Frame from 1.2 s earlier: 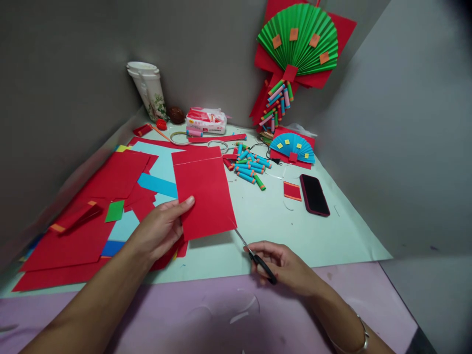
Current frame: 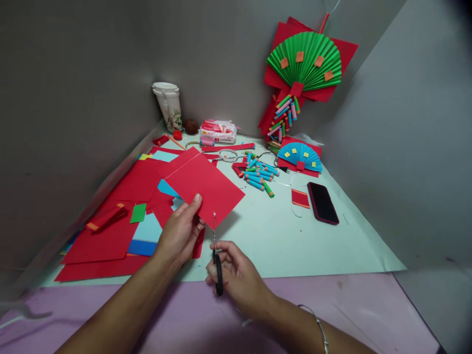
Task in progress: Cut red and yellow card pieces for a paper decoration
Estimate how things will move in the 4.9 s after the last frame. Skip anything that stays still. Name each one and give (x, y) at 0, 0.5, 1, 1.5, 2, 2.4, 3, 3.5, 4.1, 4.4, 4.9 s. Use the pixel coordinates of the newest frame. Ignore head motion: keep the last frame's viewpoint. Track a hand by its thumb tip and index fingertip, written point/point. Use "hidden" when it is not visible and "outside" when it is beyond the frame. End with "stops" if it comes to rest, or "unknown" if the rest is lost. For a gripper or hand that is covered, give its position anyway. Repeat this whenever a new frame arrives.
red card sheet with crease line: (204, 187) (205, 186) (205, 186) (207, 187) (209, 188) (209, 189) (211, 190) (207, 190) (218, 198) (219, 199) (221, 201)
black-handled scissors: (216, 257) (216, 256) (217, 256) (219, 253) (220, 253) (220, 253) (221, 252) (219, 276) (280, 257) stops
left hand: (207, 196)/(201, 208) (206, 196)/(201, 209) (206, 196)/(201, 209) (210, 199)/(203, 211) (212, 200)/(205, 211) (212, 200)/(206, 211) (215, 201)/(208, 213) (206, 198)/(204, 200) (217, 205)/(213, 202) (216, 206)/(217, 204) (217, 207)/(220, 205)
right hand: (205, 268)/(211, 250) (205, 269)/(211, 251) (208, 268)/(213, 251) (210, 265)/(214, 248) (209, 264)/(215, 248) (209, 264)/(215, 248) (209, 260)/(216, 248) (213, 294)/(213, 275) (286, 267)/(272, 259) (285, 271)/(271, 261) (281, 269)/(269, 260)

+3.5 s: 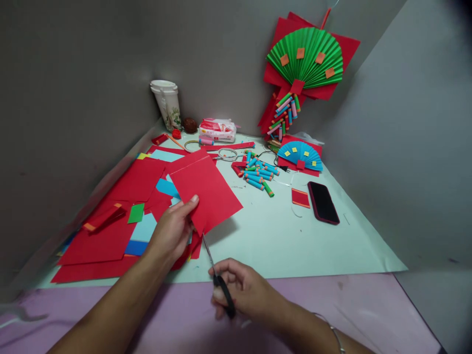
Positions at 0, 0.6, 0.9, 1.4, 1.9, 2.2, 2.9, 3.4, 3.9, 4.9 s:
red card sheet with crease line: (204, 190) (216, 198) (217, 199) (220, 201) (220, 202) (221, 202) (221, 202) (220, 201) (219, 200) (224, 204)
black-handled scissors: (217, 277) (279, 258) (278, 258) (276, 257) (273, 257) (271, 254) (269, 252) stops
left hand: (204, 199)/(201, 200) (214, 205)/(211, 202) (213, 207)/(215, 204) (215, 207)/(218, 206) (215, 208)/(220, 206) (215, 208)/(221, 206) (217, 207)/(221, 205) (216, 207)/(220, 205) (217, 207)/(221, 205) (220, 211)/(225, 209)
right hand: (210, 296)/(211, 276) (285, 269)/(270, 260) (284, 273)/(269, 262) (280, 270)/(267, 261) (278, 269)/(265, 260) (274, 267)/(262, 258) (272, 265)/(261, 255) (273, 261)/(262, 253) (272, 263)/(261, 253) (268, 262)/(258, 252)

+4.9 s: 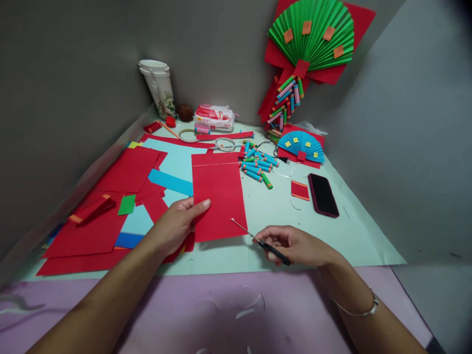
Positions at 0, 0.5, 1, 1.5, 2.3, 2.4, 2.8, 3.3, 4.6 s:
red card sheet with crease line: (218, 197) (222, 200) (224, 200) (225, 201) (216, 192) (207, 185) (194, 181) (190, 182) (201, 189)
black-handled scissors: (263, 244) (260, 244) (260, 245) (260, 245) (261, 249) (266, 248) (250, 245) (235, 251) (230, 242)
left hand: (214, 203)/(220, 202) (216, 205)/(219, 207) (219, 207)/(223, 207) (219, 209)/(224, 207) (212, 201)/(214, 202) (205, 196)/(207, 198) (204, 197)/(198, 200) (205, 198)/(192, 207) (215, 203)/(207, 209)
right hand: (264, 256)/(254, 245) (264, 258)/(253, 246) (263, 259)/(252, 246) (264, 260)/(252, 246) (268, 263)/(255, 250) (272, 263)/(259, 251) (250, 258)/(240, 240) (233, 263)/(226, 247) (223, 250)/(223, 236)

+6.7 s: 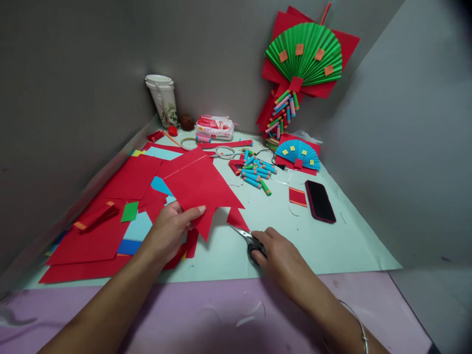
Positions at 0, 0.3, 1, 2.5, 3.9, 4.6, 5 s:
red card sheet with crease line: (201, 188) (213, 192) (238, 202) (231, 226) (241, 236) stops
black-handled scissors: (250, 241) (251, 245) (295, 226) stops
red triangular card offcut: (237, 218) hidden hidden (273, 202) (276, 205) stops
right hand: (258, 252)/(250, 244) (263, 250)/(252, 242) (247, 229)/(242, 219) (277, 216)/(274, 212) (246, 235)/(241, 217) (245, 235)/(240, 217) (225, 208)/(213, 204)

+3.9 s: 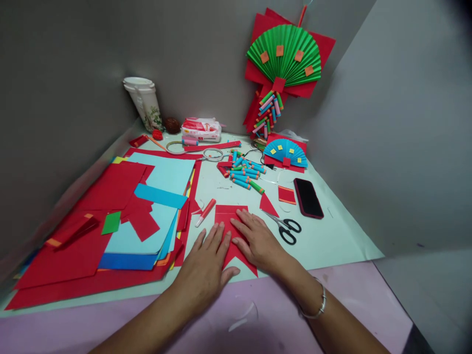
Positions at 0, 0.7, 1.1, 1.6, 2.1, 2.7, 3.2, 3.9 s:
small red glue tube: (206, 210) (206, 210) (206, 210) (204, 208) (210, 190) stops
left hand: (235, 267)/(231, 236) (228, 254)/(227, 232) stops
right hand: (236, 239)/(231, 220) (236, 238)/(230, 221) (214, 212)/(201, 210) (218, 206)/(213, 206) (213, 193)/(210, 187) (207, 192)/(202, 185) (201, 157)/(197, 154) unknown

